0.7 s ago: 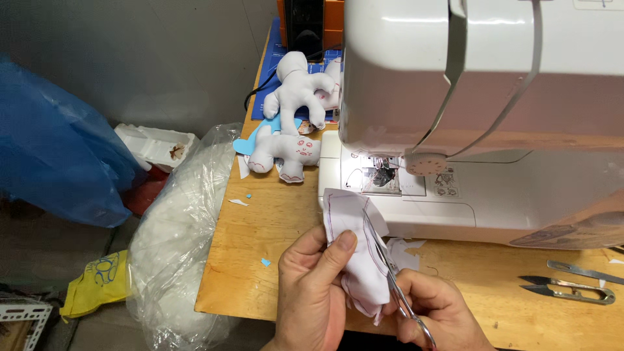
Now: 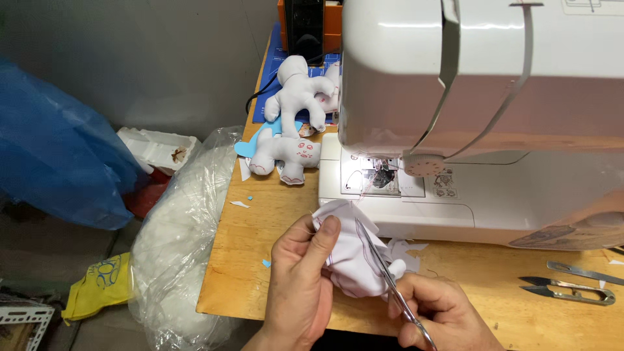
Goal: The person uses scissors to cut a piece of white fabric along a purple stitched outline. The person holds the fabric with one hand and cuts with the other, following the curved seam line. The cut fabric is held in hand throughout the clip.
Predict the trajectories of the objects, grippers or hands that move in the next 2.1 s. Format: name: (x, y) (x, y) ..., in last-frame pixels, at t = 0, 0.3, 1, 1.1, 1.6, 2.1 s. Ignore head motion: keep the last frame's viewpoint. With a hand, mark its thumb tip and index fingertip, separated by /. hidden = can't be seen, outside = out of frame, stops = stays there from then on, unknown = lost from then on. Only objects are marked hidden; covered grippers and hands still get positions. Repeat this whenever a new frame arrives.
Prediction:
white fabric piece with purple stitching: (351, 250) (353, 250) (360, 253) stops
left hand: (334, 225)/(349, 217) (332, 230)/(346, 222) (359, 249)/(361, 233) (359, 249)/(360, 233) (359, 249)/(364, 238) (363, 252)/(367, 235)
right hand: (393, 339)/(400, 322) (401, 340)/(399, 324) (403, 341)/(404, 323) (411, 340)/(405, 323) (402, 338)/(401, 322) (410, 332)/(397, 321)

